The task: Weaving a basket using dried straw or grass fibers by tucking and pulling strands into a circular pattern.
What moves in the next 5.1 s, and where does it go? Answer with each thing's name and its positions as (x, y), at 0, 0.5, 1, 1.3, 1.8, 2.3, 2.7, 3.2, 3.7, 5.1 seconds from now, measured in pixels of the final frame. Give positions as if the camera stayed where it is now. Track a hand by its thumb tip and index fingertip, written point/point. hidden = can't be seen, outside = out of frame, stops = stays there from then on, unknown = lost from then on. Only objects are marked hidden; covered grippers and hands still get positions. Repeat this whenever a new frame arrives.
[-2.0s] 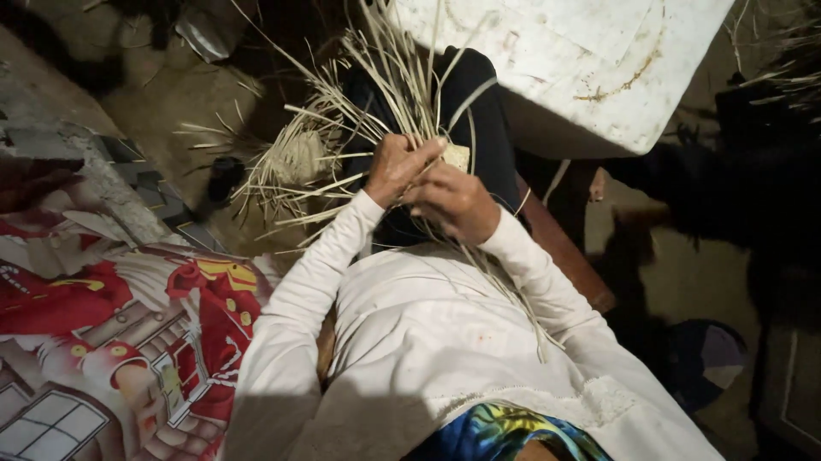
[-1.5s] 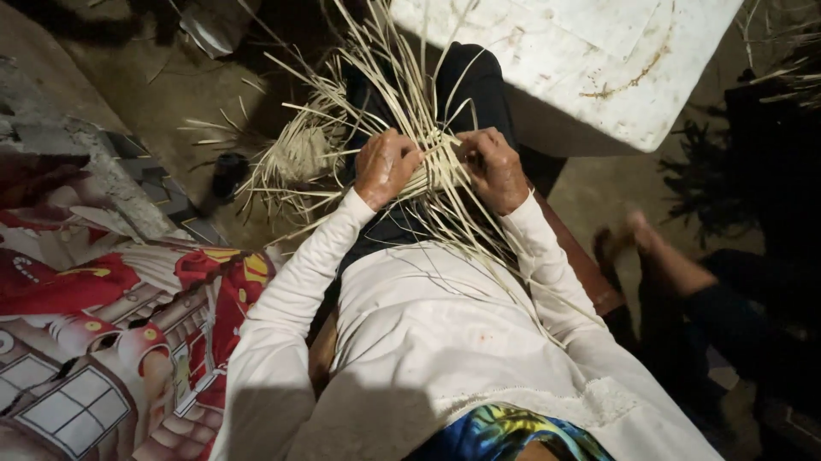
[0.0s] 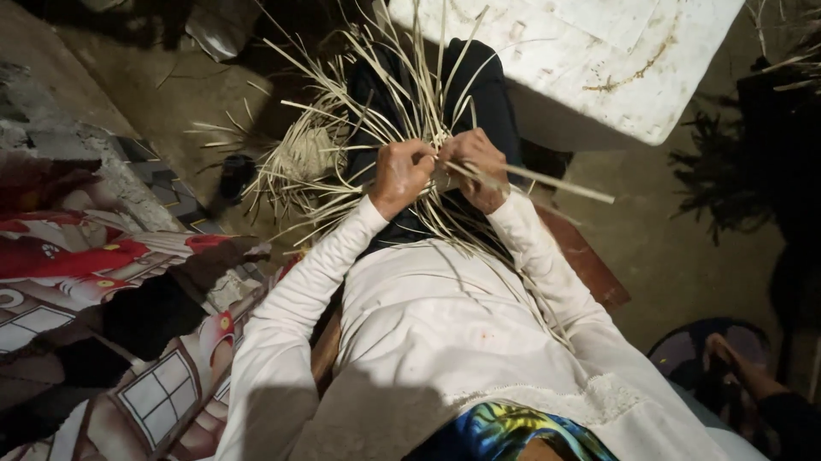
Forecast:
left hand: (432, 154)/(439, 152) (431, 157)/(432, 167) (434, 153)/(430, 161) (437, 160)/(428, 166) (436, 151)/(426, 166) (437, 159)/(427, 168) (441, 152)/(432, 167) (439, 161)/(427, 172) (437, 155)/(422, 168) (421, 152)/(419, 161)
right hand: (441, 156)/(444, 160) (450, 164)/(437, 149) (443, 180)/(441, 168) (443, 149)/(449, 147) (456, 187)/(443, 167) (445, 146)/(454, 140) (449, 180)/(448, 167) (449, 145)/(457, 146) (448, 180)/(454, 177) (451, 166)/(455, 150)

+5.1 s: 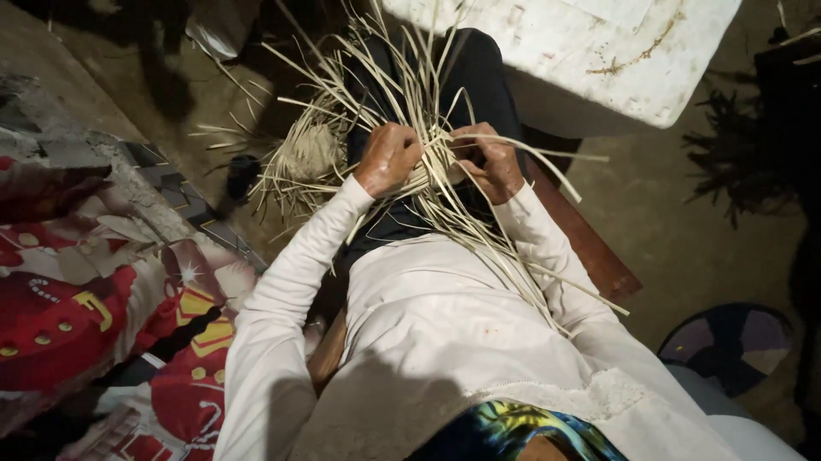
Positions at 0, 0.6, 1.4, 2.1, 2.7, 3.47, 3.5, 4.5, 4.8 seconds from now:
left hand: (418, 147)/(416, 156) (414, 147)/(411, 161) (418, 153)/(420, 159) (428, 153)/(428, 156) (430, 157)/(426, 158) (432, 155)/(431, 160) (432, 154)/(433, 160) (434, 154)/(432, 163) (435, 152)/(428, 166)
right hand: (449, 160)/(452, 143) (483, 120)/(498, 85) (422, 146)/(429, 148) (437, 160)/(438, 156) (435, 141)/(438, 153) (438, 141)/(434, 141) (437, 142)/(434, 142) (438, 143)/(441, 141) (444, 169)/(451, 176)

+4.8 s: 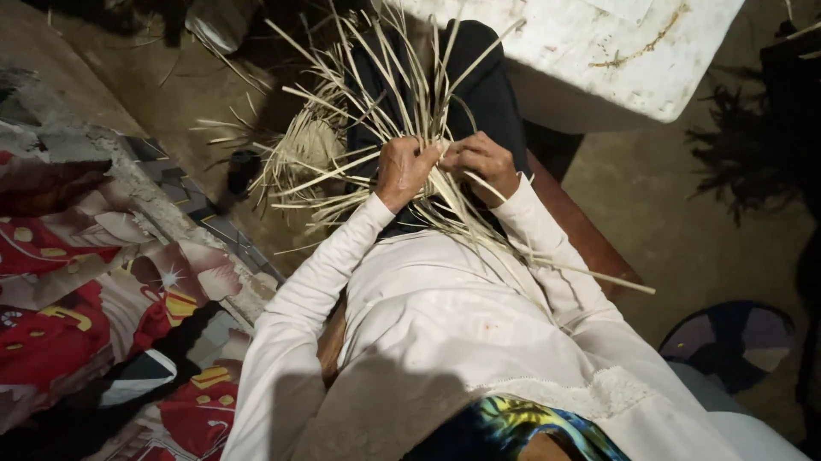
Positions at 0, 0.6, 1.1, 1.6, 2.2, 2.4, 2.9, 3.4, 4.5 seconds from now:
partly woven straw basket with loose strands: (439, 156) (457, 121) (448, 129) (450, 123) (443, 122) (445, 124) (435, 122) stops
left hand: (436, 148)/(429, 163) (451, 110)/(453, 114) (448, 131)/(436, 137) (443, 117)/(438, 115) (444, 119)/(434, 120) (443, 116)/(431, 129) (428, 120)/(412, 123) (414, 123)/(414, 118) (423, 125)/(423, 131)
right hand: (445, 166)/(451, 173) (473, 123)/(477, 121) (452, 123)/(460, 119) (468, 180)/(453, 158) (434, 173)/(451, 162) (406, 205)/(408, 195) (458, 132)/(454, 113) (428, 117)/(432, 124) (447, 121)/(441, 127)

